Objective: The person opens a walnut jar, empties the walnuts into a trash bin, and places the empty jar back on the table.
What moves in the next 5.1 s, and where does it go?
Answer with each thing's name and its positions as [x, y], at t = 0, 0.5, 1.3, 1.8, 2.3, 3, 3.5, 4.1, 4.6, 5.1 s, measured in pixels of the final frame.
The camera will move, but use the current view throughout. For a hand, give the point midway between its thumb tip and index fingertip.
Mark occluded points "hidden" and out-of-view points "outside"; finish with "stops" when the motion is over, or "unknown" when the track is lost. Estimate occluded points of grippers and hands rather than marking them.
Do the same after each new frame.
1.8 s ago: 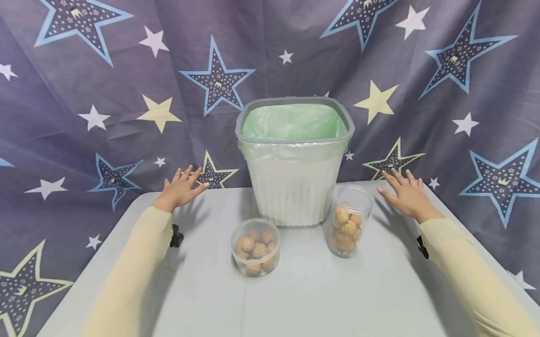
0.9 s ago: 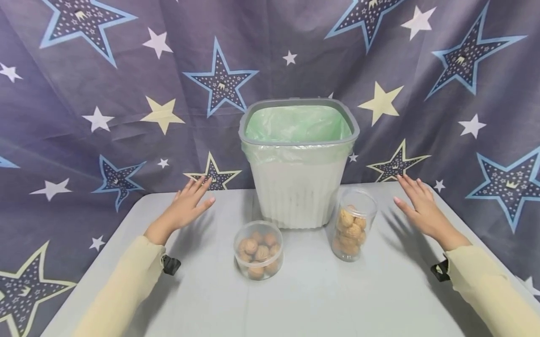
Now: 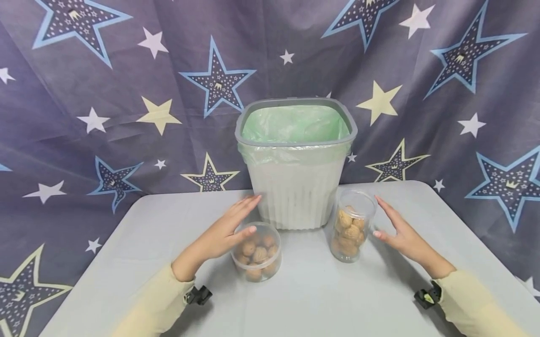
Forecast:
tall clear plastic jar of walnuts: [350, 229] [350, 229] [351, 230] [351, 228] [352, 228] [348, 232] [339, 240] [326, 249] [317, 253] [310, 249]
clear round plastic jar lid: [356, 203] [356, 203] [358, 204] [357, 203] [357, 204] [349, 208] [334, 210] [309, 217] [293, 226] [285, 223]
left hand: [254, 211] [294, 214] [324, 212] [339, 205] [345, 201] [338, 205] [323, 208] [303, 217] [292, 224] [285, 224]
right hand: [368, 214] [358, 220] [346, 232] [343, 234] [344, 235] [340, 243] [334, 243] [326, 252] [319, 257] [313, 252]

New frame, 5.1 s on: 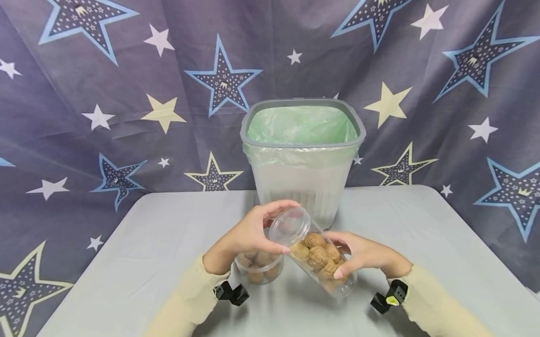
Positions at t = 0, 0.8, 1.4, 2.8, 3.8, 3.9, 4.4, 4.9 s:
tall clear plastic jar of walnuts: [315, 254] [312, 237] [312, 238] [308, 234] [314, 231] [314, 232] [313, 238] [313, 239]
clear round plastic jar lid: [289, 227] [279, 218] [278, 217] [273, 216] [282, 216] [282, 217] [281, 224] [282, 226]
left hand: [290, 227] [279, 217] [279, 216] [274, 214] [268, 217] [268, 219] [271, 223] [272, 225]
right hand: [317, 256] [322, 245] [321, 244] [313, 239] [320, 239] [321, 240] [322, 245] [322, 246]

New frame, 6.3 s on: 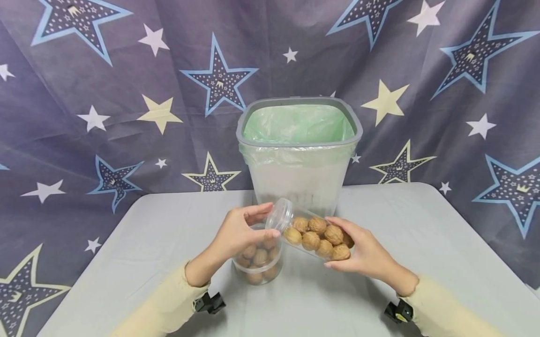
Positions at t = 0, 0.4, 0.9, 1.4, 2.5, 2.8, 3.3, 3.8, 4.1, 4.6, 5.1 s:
tall clear plastic jar of walnuts: [311, 233] [311, 232] [310, 231] [309, 244] [311, 252] [313, 251] [312, 243] [314, 238] [313, 233] [312, 231] [312, 241]
clear round plastic jar lid: [278, 217] [278, 215] [277, 215] [276, 230] [278, 239] [280, 238] [281, 228] [283, 222] [281, 218] [279, 217] [281, 227]
left hand: [271, 217] [269, 215] [266, 215] [266, 230] [267, 237] [270, 237] [271, 229] [273, 223] [271, 220] [270, 218] [265, 222]
right hand: [319, 241] [319, 239] [318, 240] [319, 250] [321, 257] [322, 257] [322, 249] [322, 245] [321, 242] [322, 239] [323, 249]

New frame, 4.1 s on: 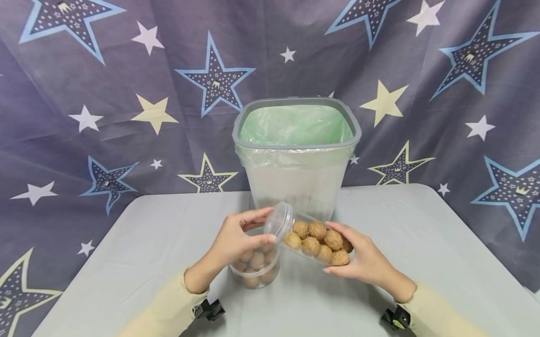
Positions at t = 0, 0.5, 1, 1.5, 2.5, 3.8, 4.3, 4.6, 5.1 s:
tall clear plastic jar of walnuts: [310, 237] [310, 235] [310, 246] [309, 256] [309, 253] [306, 239] [309, 238] [308, 251] [306, 266]
clear round plastic jar lid: [278, 222] [276, 221] [278, 231] [275, 244] [275, 240] [272, 225] [277, 224] [276, 236] [272, 253]
left hand: [268, 223] [267, 222] [262, 226] [264, 241] [265, 238] [263, 223] [260, 222] [259, 229] [261, 249]
right hand: [319, 245] [319, 242] [321, 252] [319, 262] [319, 259] [316, 245] [319, 249] [318, 258] [319, 271]

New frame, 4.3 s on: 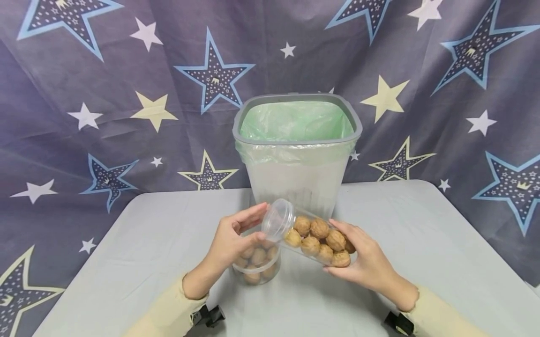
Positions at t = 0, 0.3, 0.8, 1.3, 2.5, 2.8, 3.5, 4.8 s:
tall clear plastic jar of walnuts: [310, 234] [309, 247] [308, 262] [309, 260] [309, 241] [308, 235] [311, 244] [308, 261]
clear round plastic jar lid: [278, 220] [277, 232] [273, 249] [273, 246] [276, 224] [275, 219] [276, 228] [271, 248]
left hand: [261, 218] [260, 225] [262, 245] [264, 246] [266, 224] [267, 220] [258, 227] [261, 246]
right hand: [320, 244] [320, 254] [320, 267] [322, 265] [319, 249] [319, 245] [320, 254] [321, 265]

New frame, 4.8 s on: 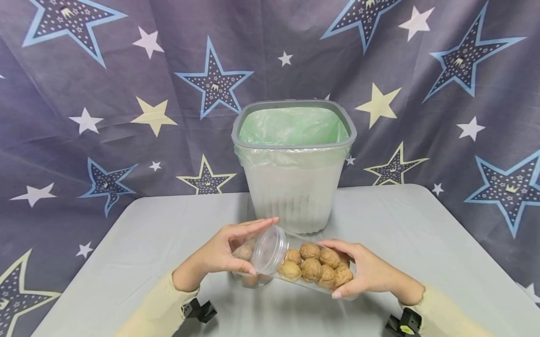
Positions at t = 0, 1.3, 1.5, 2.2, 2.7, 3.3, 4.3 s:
tall clear plastic jar of walnuts: [305, 262] [305, 251] [306, 245] [308, 247] [308, 261] [309, 276] [310, 277]
clear round plastic jar lid: [269, 249] [271, 235] [273, 230] [275, 232] [275, 251] [271, 270] [273, 273]
left hand: [259, 247] [262, 233] [265, 229] [262, 230] [260, 247] [261, 263] [263, 269]
right hand: [318, 266] [315, 256] [316, 252] [318, 254] [320, 267] [320, 277] [323, 278]

